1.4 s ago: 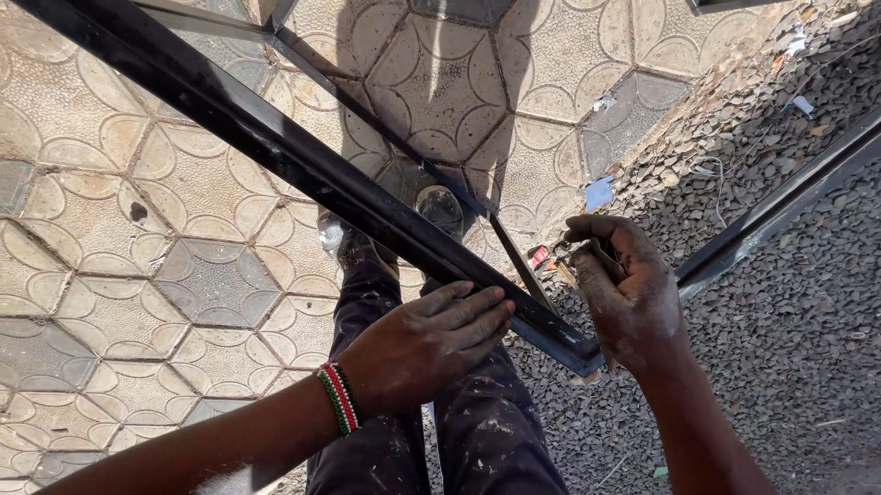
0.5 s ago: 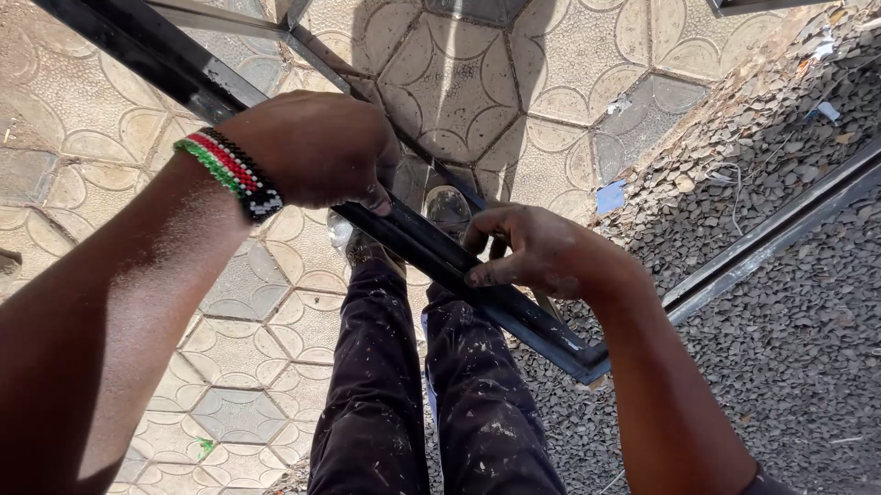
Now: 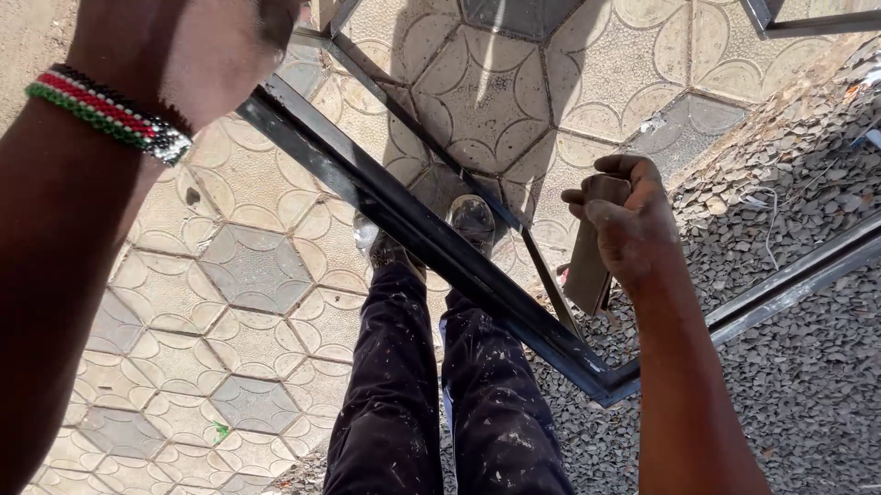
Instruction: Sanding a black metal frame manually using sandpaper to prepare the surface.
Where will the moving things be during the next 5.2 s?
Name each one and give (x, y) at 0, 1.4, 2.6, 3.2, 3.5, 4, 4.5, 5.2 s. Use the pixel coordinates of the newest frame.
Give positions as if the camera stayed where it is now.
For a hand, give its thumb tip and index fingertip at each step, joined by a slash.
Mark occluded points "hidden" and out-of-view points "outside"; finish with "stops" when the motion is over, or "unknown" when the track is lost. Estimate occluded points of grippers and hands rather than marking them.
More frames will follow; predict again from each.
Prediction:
folded dark sandpaper sheet: (595, 245) (451, 221) (358, 139) (419, 223) (366, 133) (362, 175) (322, 140) (341, 115)
left hand: (278, 19)/(275, 39) outside/(172, 37) (128, 31)/(174, 29) (132, 32)/(173, 29) (127, 29)/(168, 27) (143, 32)/(170, 26) (164, 36)/(179, 24) (171, 40)/(185, 30)
right hand: (598, 216)/(599, 169) (426, 215)/(450, 210) (311, 111)/(335, 98) (389, 214)/(416, 216) (335, 114)/(357, 94) (326, 158)/(350, 163) (276, 124)/(299, 119) (316, 101)/(359, 98)

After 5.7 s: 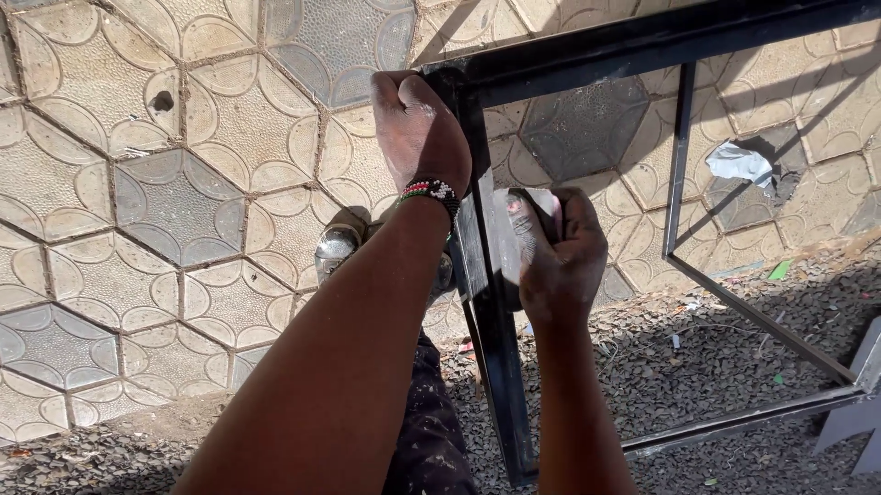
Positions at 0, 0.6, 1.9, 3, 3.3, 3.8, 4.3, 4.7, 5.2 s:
folded dark sandpaper sheet: (522, 237) (507, 224) (506, 233) (557, 148) (497, 211) (470, 258) (516, 241) (508, 247) (491, 229)
left hand: (408, 96)/(418, 95) (409, 98)/(420, 88) (411, 99)/(420, 83) (399, 93)/(411, 85) (393, 94)/(405, 87) (394, 100)/(403, 92) (419, 108)/(426, 109) outside/(384, 4) outside/(478, 48)
right hand: (521, 204)/(534, 204) (487, 200)/(501, 200) (475, 215)/(492, 209) (528, 154)/(541, 167) (521, 163)/(540, 168) (477, 255)/(480, 219) (506, 228)/(517, 222) (505, 250)/(510, 235) (481, 233)/(496, 215)

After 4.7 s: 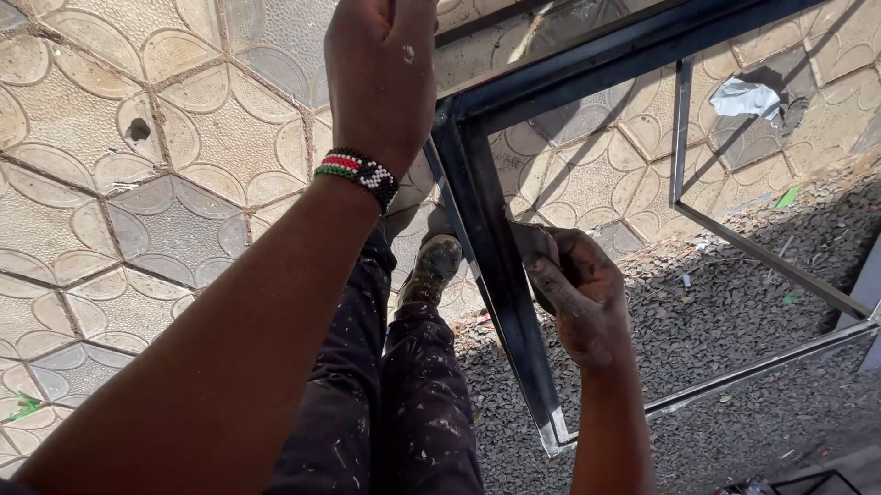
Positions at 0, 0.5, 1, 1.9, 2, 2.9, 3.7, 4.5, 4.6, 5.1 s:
folded dark sandpaper sheet: (535, 261) (517, 249) (492, 199) (484, 193) (511, 263) (622, 265) (507, 248) (541, 279) (650, 306) (549, 267)
left hand: outside/(378, 42) outside/(478, 56) (525, 1)/(479, 51) (488, 7)/(463, 22) (502, 6)/(473, 30) outside/(492, 64) (485, 29)/(489, 35) outside/(492, 61) outside/(495, 58) (384, 132)/(411, 158)
right hand: (533, 266)/(535, 248) (508, 254)/(520, 234) (491, 204)/(497, 183) (489, 198)/(490, 175) (508, 267)/(515, 252) (610, 256)/(625, 246) (506, 245)/(512, 234) (537, 291)/(533, 271) (631, 304)/(636, 300) (510, 283)/(531, 242)

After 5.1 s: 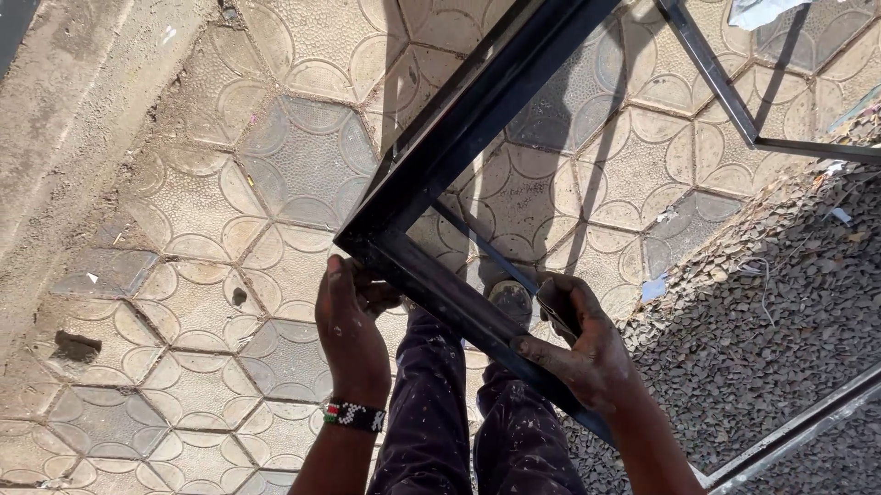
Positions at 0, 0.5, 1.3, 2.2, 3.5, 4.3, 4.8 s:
folded dark sandpaper sheet: (557, 308) (569, 266) (609, 347) (614, 365) (677, 415) (616, 391) (559, 357)
left hand: (332, 263)/(370, 268) (535, 376)/(523, 368) (498, 331)/(458, 284) (413, 289)/(437, 278) (391, 283)/(429, 258) (465, 327)/(495, 335) (371, 266)/(404, 240)
right hand: (519, 341)/(533, 288) (557, 272)/(562, 223) (603, 338)/(594, 330) (605, 361)/(600, 334) (662, 409)/(656, 398) (605, 388)/(593, 372) (537, 351)/(539, 340)

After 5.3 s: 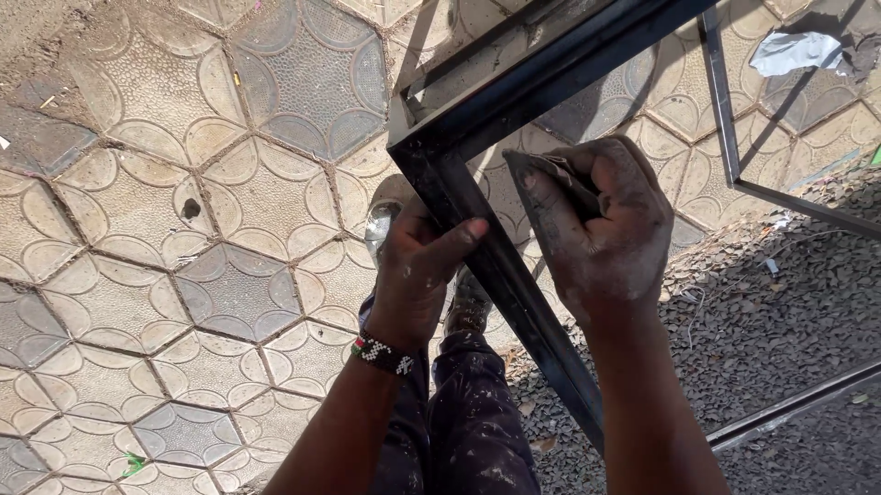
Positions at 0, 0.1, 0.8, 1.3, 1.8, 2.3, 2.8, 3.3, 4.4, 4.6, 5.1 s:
folded dark sandpaper sheet: (548, 195) (558, 232) (516, 218) (570, 159) (552, 219) (505, 207) (495, 217) (533, 214) (578, 316) (548, 307) (559, 287)
left hand: (471, 220)/(467, 188) (487, 234)/(459, 195) outside/(439, 18) outside/(450, 74) outside/(459, 76) outside/(429, 68) outside/(409, 38) outside/(417, 30) outside/(432, 59) outside/(454, 75) outside/(433, 69)
right hand: (533, 176)/(544, 172) (540, 217)/(554, 213) (508, 209)/(517, 203) (524, 119)/(546, 127) (526, 141)/(538, 153) (472, 148)/(496, 154) (466, 141)/(508, 162) (486, 167)/(501, 159) (560, 311)/(547, 296) (533, 304)/(526, 297) (545, 279)/(533, 276)

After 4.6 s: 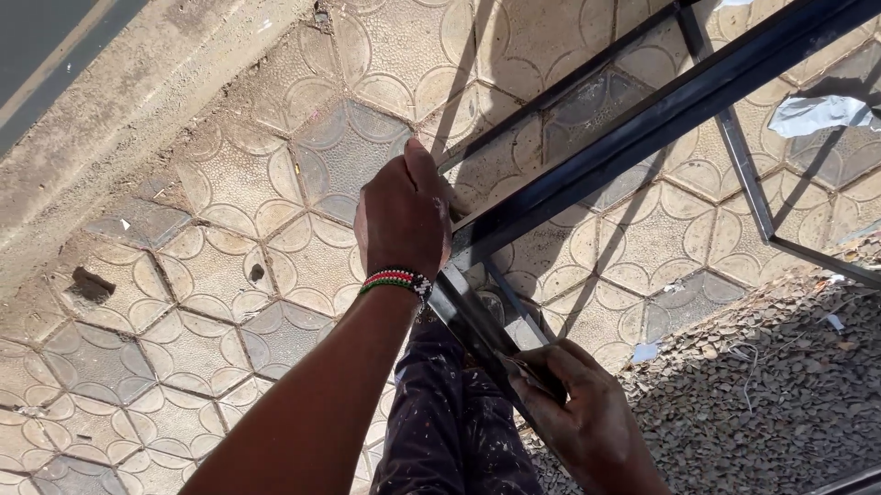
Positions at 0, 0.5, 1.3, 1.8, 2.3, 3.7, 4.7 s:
folded dark sandpaper sheet: (537, 382) (547, 365) (484, 279) (518, 272) (590, 244) (624, 239) (606, 174)
left hand: (410, 143)/(448, 203) (414, 142)/(433, 197) (411, 138)/(431, 183) (412, 137)/(432, 184) (425, 137)/(435, 194) (434, 133)/(442, 197) (482, 169)/(494, 170)
right hand: (523, 379)/(519, 372) (533, 358)/(526, 353) (463, 257)/(482, 255) (532, 216)/(547, 220) (568, 204)/(575, 223) (647, 190)/(645, 184) (593, 173)/(594, 196)

